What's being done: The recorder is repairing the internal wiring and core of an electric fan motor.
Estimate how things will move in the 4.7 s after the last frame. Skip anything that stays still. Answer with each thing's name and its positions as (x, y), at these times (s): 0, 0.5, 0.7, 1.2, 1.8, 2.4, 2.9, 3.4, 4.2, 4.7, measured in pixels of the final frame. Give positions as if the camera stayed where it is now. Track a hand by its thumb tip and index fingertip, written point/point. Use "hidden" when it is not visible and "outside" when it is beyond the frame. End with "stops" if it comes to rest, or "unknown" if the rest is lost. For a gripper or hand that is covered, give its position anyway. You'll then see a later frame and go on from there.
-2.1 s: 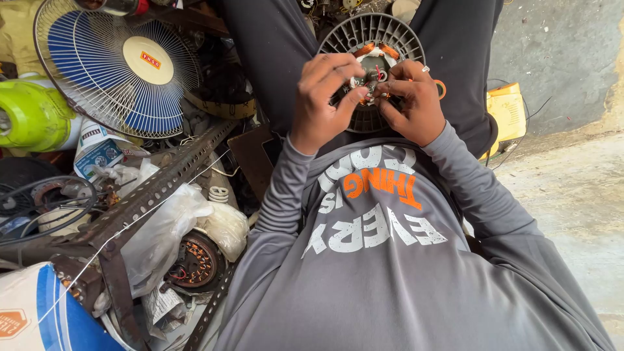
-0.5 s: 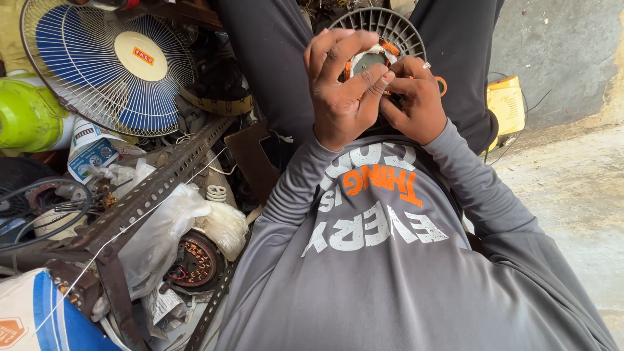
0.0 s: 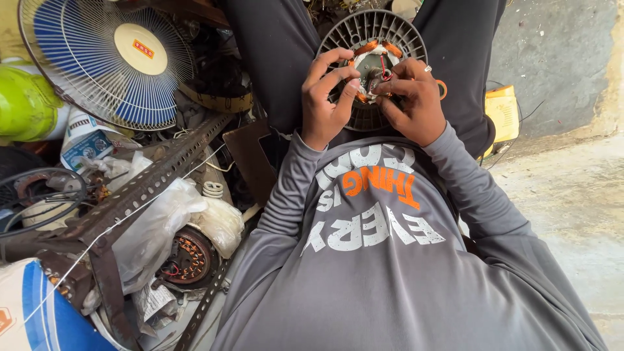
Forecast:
fan motor stator with copper coils: (374, 71) (373, 72) (375, 71) (372, 70) (369, 69) (364, 69) (362, 68) stops
left hand: (357, 78)/(355, 73) (387, 75)/(383, 67) (391, 74)/(384, 67) (369, 98)/(365, 85) (365, 99)/(365, 95) (365, 101)/(361, 94) (361, 99)/(358, 93) (354, 96)/(349, 98) (350, 92)/(347, 86) (351, 97)/(348, 89)
right hand: (379, 103)/(377, 89) (380, 103)/(376, 91) (381, 103)/(378, 92) (375, 102)/(372, 88) (381, 99)/(376, 85) (368, 101)/(369, 89) (365, 101)/(368, 89) (399, 86)/(397, 80) (368, 98)/(365, 84) (363, 100)/(359, 88)

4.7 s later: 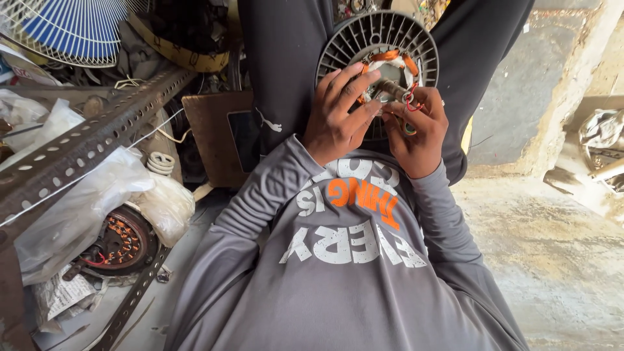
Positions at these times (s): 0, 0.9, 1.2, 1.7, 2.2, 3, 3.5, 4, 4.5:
orange-handled scissors: (411, 122) (411, 122) (411, 122) (411, 122) (411, 122) (411, 122) (411, 122) (411, 122) (426, 107)
long yellow insulation strip: hidden hidden hidden (522, 146) (350, 146) (355, 132) (347, 138) (345, 160) (334, 167)
left hand: (373, 110)/(374, 101) (371, 110)/(372, 102) (370, 113)/(371, 107) (369, 113)/(370, 106) (379, 116)/(381, 106) (382, 127)/(389, 104) (385, 135)/(378, 113) (382, 149)/(385, 151) (375, 147)/(374, 155)
right hand: (385, 117)/(388, 105) outside outside (532, 74)/(530, 72) (404, 119)/(413, 114) (413, 123)/(421, 117) (409, 129)/(418, 124) (415, 149)/(422, 142) (432, 129)/(444, 118)

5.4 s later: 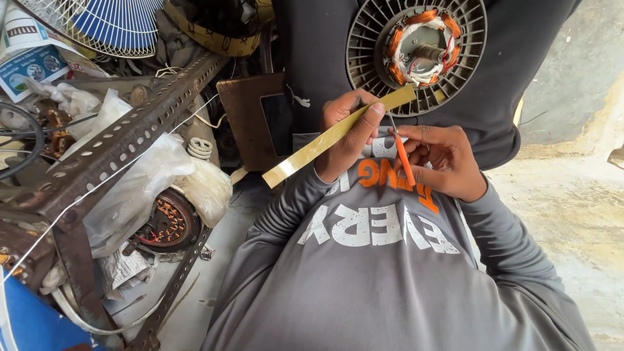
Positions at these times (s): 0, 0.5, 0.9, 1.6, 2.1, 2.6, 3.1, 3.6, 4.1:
orange-handled scissors: (400, 146) (397, 140) (398, 140) (444, 131) (450, 65) (442, 59) stops
long yellow insulation strip: (338, 132) (333, 130) (333, 127) (313, 120) hidden hidden hidden hidden hidden
small yellow insulation piece: hidden hidden hidden hidden (367, 53) (367, 53) (379, 76) (393, 100) (394, 104)
left hand: (379, 105)/(381, 117) (377, 106)/(380, 116) (376, 106)/(382, 115) (353, 78)/(354, 84) outside outside (369, 70)/(360, 46) (382, 95)/(389, 93) (397, 106)/(399, 108)
right hand: (406, 170)/(394, 130) (401, 166)/(391, 125) (402, 164)/(391, 122) (445, 139)/(442, 104) (446, 77)/(451, 49) (440, 71)/(444, 46) (448, 75)/(448, 57) (406, 105)/(413, 91) (407, 110)/(420, 95)

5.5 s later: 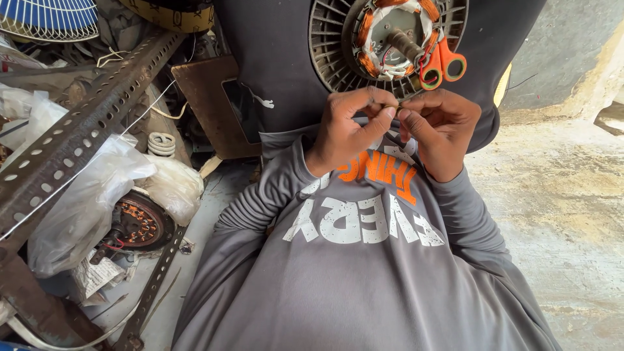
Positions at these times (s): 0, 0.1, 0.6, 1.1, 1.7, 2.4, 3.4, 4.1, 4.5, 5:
orange-handled scissors: (442, 56) (442, 56) (442, 56) (434, 58) (455, 75) (404, 134) (407, 131) (406, 131) (408, 130) (412, 128)
small yellow insulation piece: (394, 109) (393, 110) (394, 112) (372, 92) (376, 85) (373, 93) (374, 93) (367, 98) stops
left hand: (390, 111)/(393, 104) (389, 112)/(391, 106) (387, 112)/(388, 112) (369, 95)/(373, 92) (367, 93)/(372, 89) (365, 104)/(369, 91) (367, 103)/(368, 89) (365, 108)/(364, 101) stops
right hand: (404, 111)/(406, 108) (403, 110)/(404, 109) (397, 114)/(401, 107) (439, 77)/(445, 59) (463, 95)/(471, 71) (417, 161)/(406, 126) (419, 153)/(408, 121) (423, 156)/(408, 122) (425, 155)/(411, 120) (430, 151)/(416, 118)

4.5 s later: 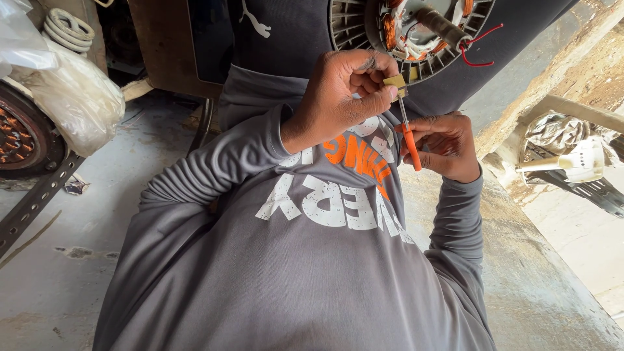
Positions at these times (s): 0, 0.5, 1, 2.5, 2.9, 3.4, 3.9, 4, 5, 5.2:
small yellow insulation piece: (395, 83) (397, 82) (396, 83) (400, 92) (401, 93) (397, 98) (397, 98) (396, 99) (396, 102) (396, 104)
left hand: (395, 93)/(395, 84) (397, 92)/(398, 86) (398, 92)/(397, 86) (397, 84)/(389, 96) (399, 86)/(391, 96) (395, 88)/(382, 101) (395, 92)/(379, 104) (395, 92)/(379, 104) (393, 95)/(373, 108) (393, 95)/(371, 109)
right hand: (408, 161)/(405, 124) (413, 158)/(410, 124) (411, 160)/(408, 123) (414, 161)/(410, 126) (415, 160)/(411, 126) (418, 160)/(412, 127) (414, 162)/(409, 129) (414, 162)/(410, 128) (418, 157)/(411, 126) (420, 157)/(412, 128)

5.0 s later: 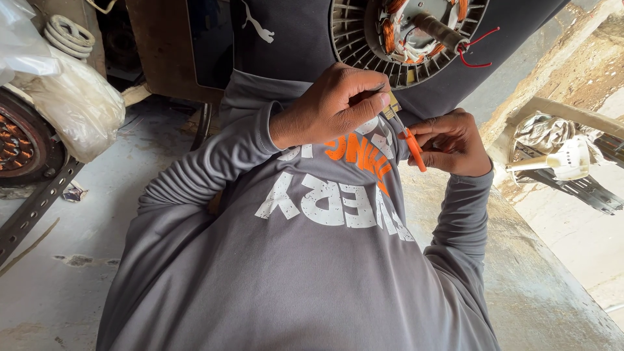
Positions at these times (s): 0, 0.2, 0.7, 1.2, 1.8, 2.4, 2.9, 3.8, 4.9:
orange-handled scissors: (409, 137) (409, 137) (403, 136) (396, 127) (395, 128) (423, 132) (467, 84) (475, 77) (475, 77)
small yellow insulation piece: (391, 105) (391, 108) (410, 81) (406, 81) (403, 83) (397, 78) (407, 93) (396, 117) (385, 111)
left hand: (388, 98)/(369, 112) (388, 99)/(367, 112) (399, 87)/(399, 97) (398, 89)/(388, 105) (395, 91)/(386, 106) (391, 85)/(386, 99) (402, 93)/(388, 101) (395, 115)/(392, 113) (384, 111)/(386, 101)
right hand: (414, 158)/(407, 128) (416, 159)/(408, 130) (398, 165)/(396, 130) (386, 155)/(389, 120) (386, 152)/(386, 122) (414, 138)/(431, 108) (463, 94)/(477, 78) (399, 124)/(403, 119) (389, 113)/(389, 108)

